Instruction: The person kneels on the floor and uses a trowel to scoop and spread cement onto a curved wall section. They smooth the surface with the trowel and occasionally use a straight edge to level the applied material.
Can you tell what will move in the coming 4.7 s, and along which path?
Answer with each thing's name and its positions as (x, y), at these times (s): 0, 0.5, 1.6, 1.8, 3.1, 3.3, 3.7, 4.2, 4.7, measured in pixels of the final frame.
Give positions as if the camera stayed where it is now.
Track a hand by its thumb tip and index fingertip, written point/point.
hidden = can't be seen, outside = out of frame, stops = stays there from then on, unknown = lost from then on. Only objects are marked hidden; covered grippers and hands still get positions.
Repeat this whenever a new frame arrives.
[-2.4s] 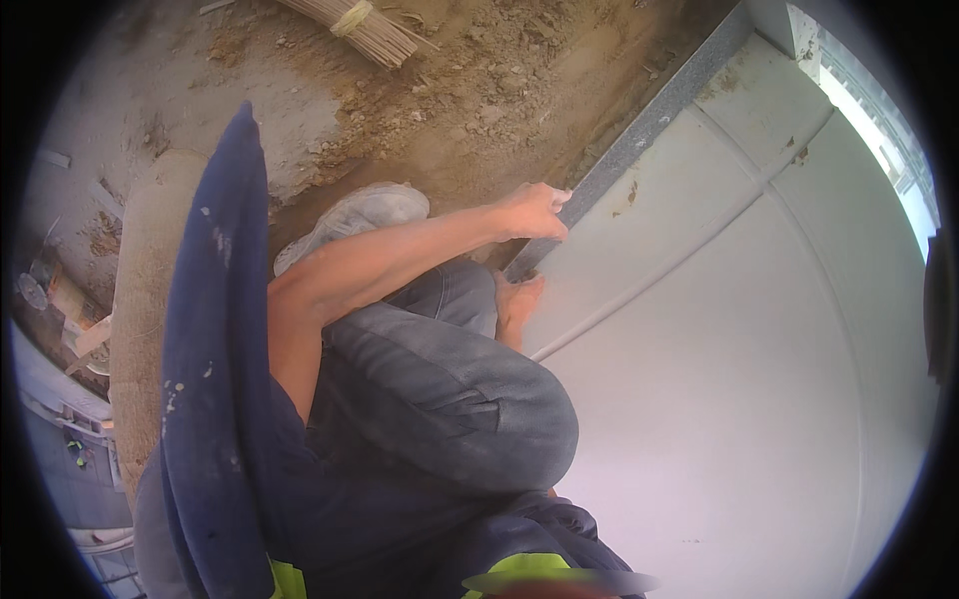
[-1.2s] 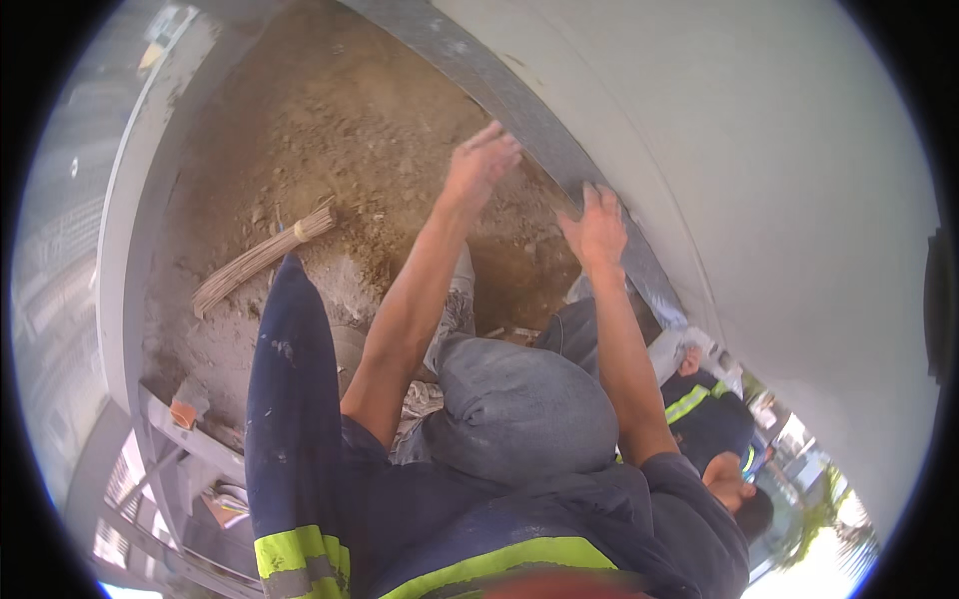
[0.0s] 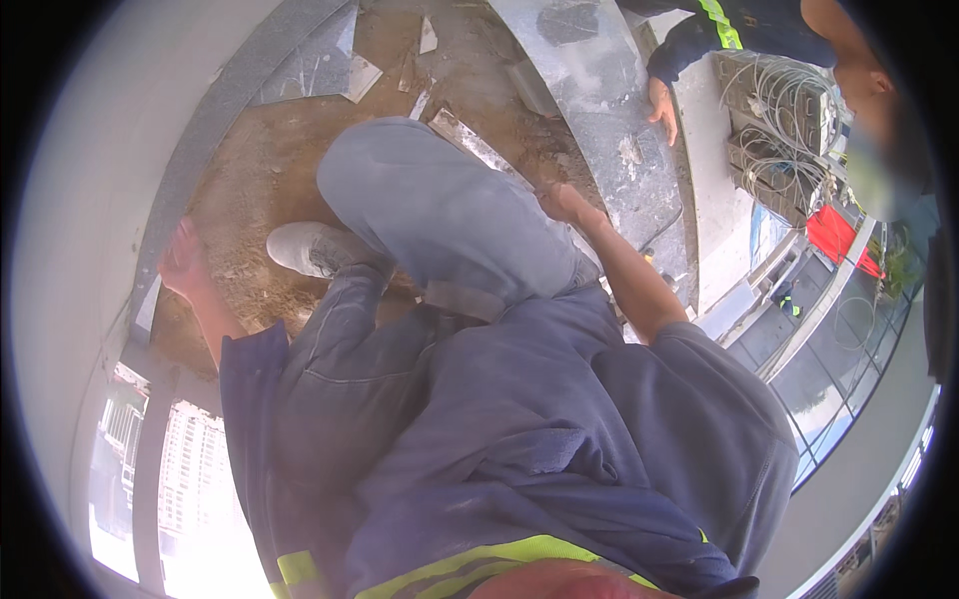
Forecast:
long grey granite strip: (187, 165) (206, 135) (212, 135) (220, 112) (158, 174) (200, 111) (189, 145) (232, 85) (200, 74)
triangular grey stone offcut: (312, 63) (312, 63) (312, 69) (313, 64) hidden hidden (618, 69) hidden hidden
left hand: (164, 251)/(173, 231) (163, 252)/(182, 227) (182, 219)/(186, 207) (197, 198)/(190, 196) (190, 214)/(189, 217) (211, 214)/(211, 219) (200, 169)/(207, 157) (202, 162)/(191, 149) (166, 155)/(174, 149)
right hand: (533, 197)/(531, 195) (491, 106)/(488, 95) (343, 46)/(364, 42) (354, 38)/(368, 30) (227, 71)/(240, 68) (233, 70)/(244, 73) (219, 104)/(232, 104) (338, 112)/(312, 88) (634, 146)/(659, 133)

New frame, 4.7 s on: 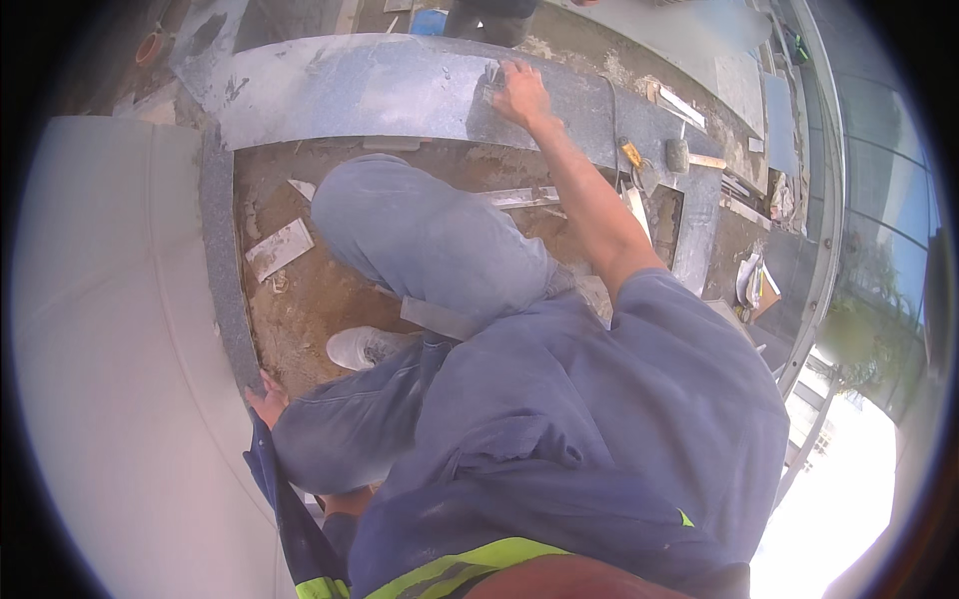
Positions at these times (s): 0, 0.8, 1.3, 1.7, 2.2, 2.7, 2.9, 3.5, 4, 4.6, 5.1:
long grey granite strip: (232, 322) (255, 332) (256, 330) (259, 330) (260, 321) (260, 330) (262, 330) (259, 323) (256, 308) (250, 312) (251, 294)
small square grey stone offcut: (487, 97) (257, 252) (265, 254) (263, 269) (273, 265) (268, 278) stops
left hand: (253, 381)/(257, 374) (257, 381)/(266, 378) (256, 380)/(268, 378) (258, 376)/(267, 374) (259, 380)/(263, 377) (261, 379)/(268, 377) (262, 376)/(270, 374) (261, 376)/(272, 373) (269, 365)/(279, 359) (269, 371)/(275, 365) (271, 363)/(276, 354)
right hand: (504, 93)/(506, 63) (261, 259)/(277, 224) (302, 256)/(285, 222) (299, 250)/(270, 243) (288, 241)/(267, 223) (287, 247)/(290, 217) (289, 247)/(291, 216) (288, 241)/(287, 218) (254, 155)/(261, 149) (244, 164)/(250, 163) (253, 160)/(259, 157)

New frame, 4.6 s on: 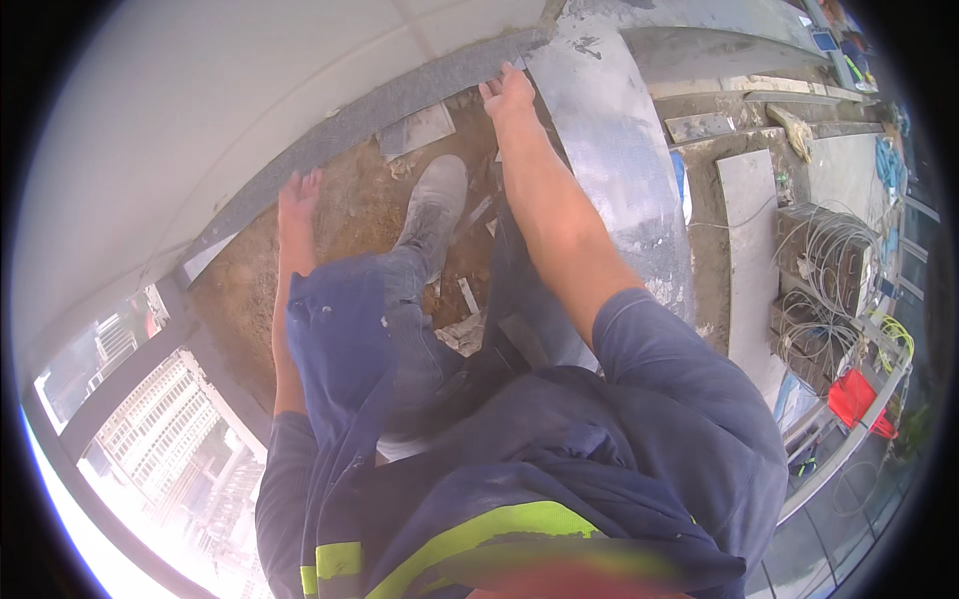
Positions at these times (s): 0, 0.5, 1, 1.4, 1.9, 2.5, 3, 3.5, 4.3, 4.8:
long grey granite strip: (345, 130) (365, 126) (366, 129) (366, 126) (354, 135) (333, 145) (354, 131) (336, 139) (310, 153) (316, 134)
left hand: (290, 175)/(297, 175) (300, 175)/(310, 172) (301, 175)/(313, 177) (301, 177)/(313, 177) (305, 179)/(317, 184) (293, 180)/(303, 187) (290, 180)/(298, 187) (295, 183)/(299, 189) (284, 180)/(288, 178) (274, 157)/(277, 157)
right hand: (502, 63)/(502, 66) (510, 72)/(513, 75) (511, 73)/(513, 75) (512, 71)/(513, 73) (517, 67)/(514, 69) (522, 60)/(521, 67) (514, 64)/(517, 65) (527, 67)/(517, 68) (532, 49)/(531, 53) (523, 26)/(530, 35)

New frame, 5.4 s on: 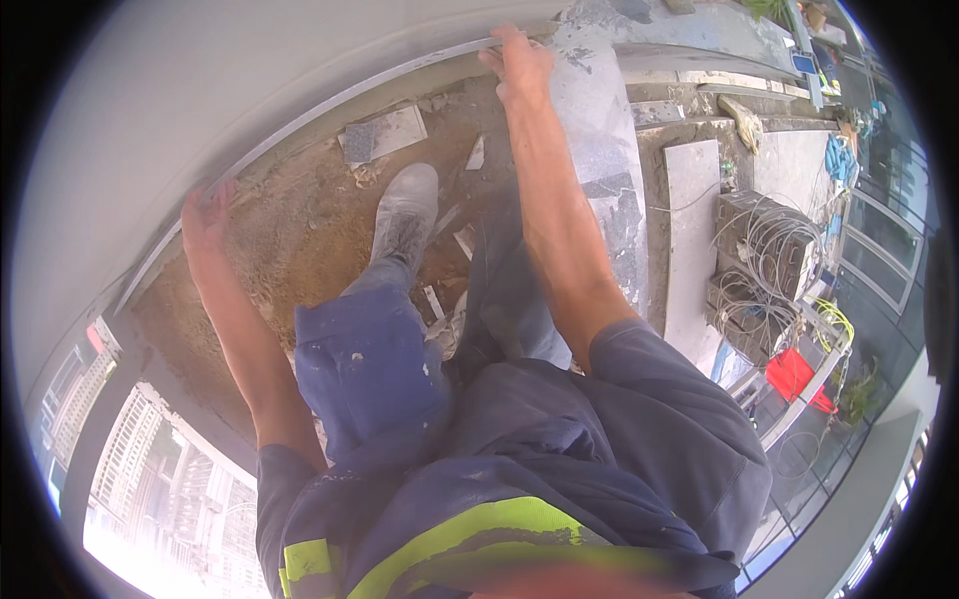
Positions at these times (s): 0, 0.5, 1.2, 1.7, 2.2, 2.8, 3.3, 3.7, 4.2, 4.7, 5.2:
long grey granite strip: (307, 117) (263, 155) (275, 196) (273, 225) (380, 184) (440, 162) (407, 178) (421, 173) (410, 179) (377, 172) (369, 179)
left hand: (204, 184)/(215, 176) (207, 206)/(214, 196) (204, 238)/(213, 195) (203, 261)/(204, 212) (284, 243)/(260, 180) (342, 223)/(321, 184) (344, 228)/(336, 191) (352, 229)/(349, 196) (360, 229)/(352, 187) (366, 203)/(376, 186) (371, 205)/(378, 183)
right hand: (502, 30)/(506, 35) (549, 62)/(563, 48) (614, 107)/(607, 76) (660, 157)/(617, 90) (685, 137)/(661, 93) (657, 124)/(637, 103) (652, 111)/(628, 95) (658, 112)/(635, 98) (651, 120)/(631, 114) (640, 109)/(628, 113) (637, 114)/(626, 119)

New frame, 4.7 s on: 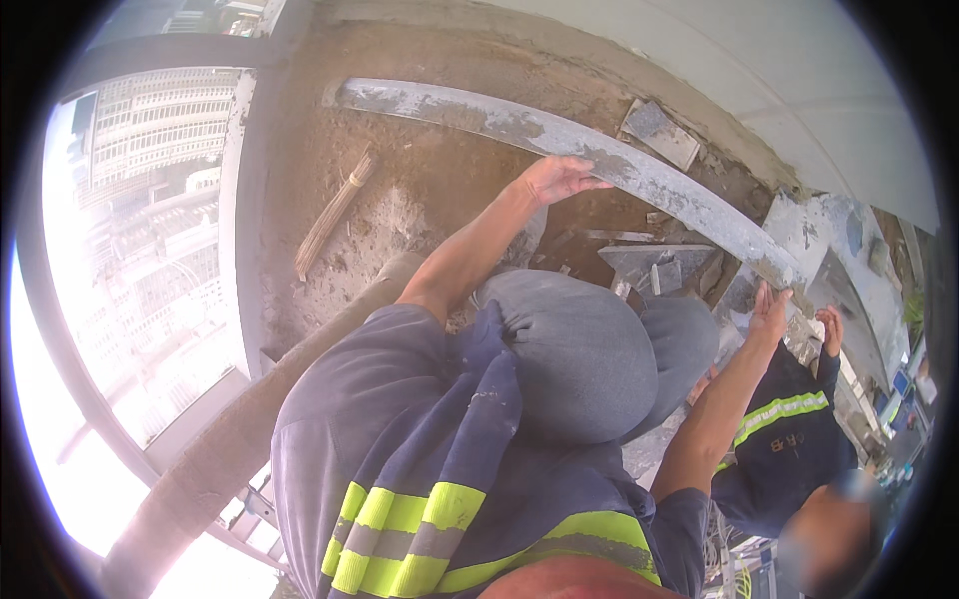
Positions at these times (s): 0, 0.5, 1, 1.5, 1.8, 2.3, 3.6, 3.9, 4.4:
long grey granite strip: (599, 154) (584, 153) (643, 185) (627, 185) (631, 195) (617, 177) (571, 161) (557, 149) (563, 154)
triangular grey stone offcut: (652, 267) (652, 267) (652, 267) (652, 267) (652, 267) (652, 267) (609, 256) (545, 183) (391, 126)
left hand: (586, 162)/(600, 159) (588, 166)/(604, 159) (596, 176)/(612, 168) (629, 204)/(640, 205) (629, 207)/(641, 208) (629, 205)/(643, 204) (608, 258)/(610, 237) (531, 174)/(532, 159) (377, 140)/(382, 140)
right hand: (787, 285)/(774, 283) (781, 287)/(769, 287) (774, 304)/(764, 302) (768, 330)/(766, 331) (772, 335)/(771, 334) (772, 339)/(768, 332) (675, 221)/(659, 202) stops

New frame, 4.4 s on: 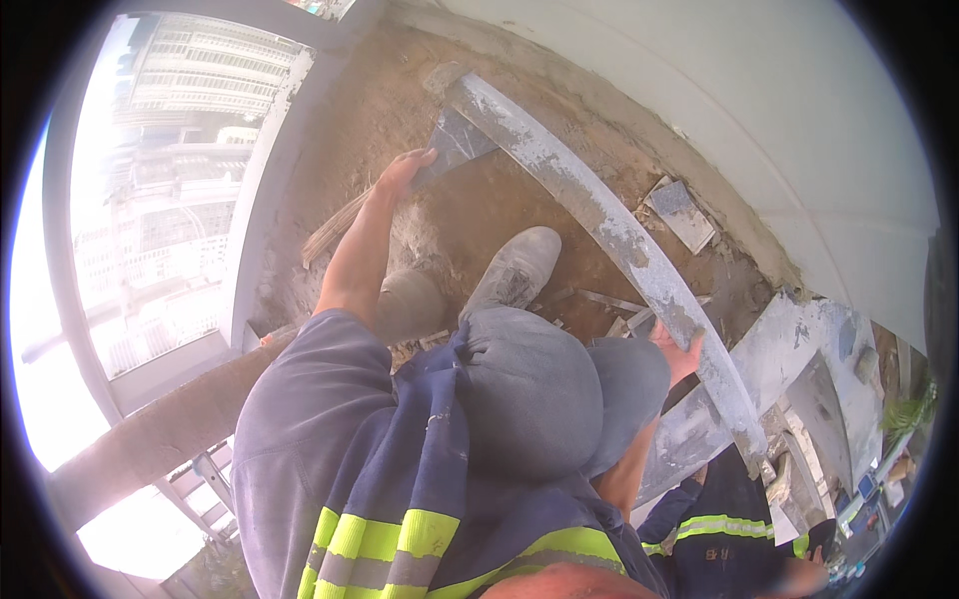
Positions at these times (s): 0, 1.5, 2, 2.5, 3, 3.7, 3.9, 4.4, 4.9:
long grey granite strip: (617, 232) (716, 382) stops
flat board with mortar: hidden hidden hidden (477, 540) (477, 540) (477, 540) (477, 540) (463, 533) (642, 582)
cement-covered trowel: hidden hidden hidden hidden hidden (448, 375) (448, 375) (435, 427) (535, 555)
left hand: (433, 150)/(437, 150) (826, 360)/(846, 369) (842, 330)/(857, 333) (864, 369)/(879, 363) (820, 402)/(833, 386) (910, 340)/(908, 320) (920, 309)/(915, 287) (915, 333)/(909, 321) (879, 385)/(868, 375)
right hand: (703, 329)/(692, 306) (497, 504)/(490, 491) (512, 509)/(508, 508) (489, 525)/(486, 513) (394, 395)/(393, 384) (431, 355)/(436, 347) (445, 364)/(451, 355) (425, 425)/(428, 431) (548, 556)/(577, 544)

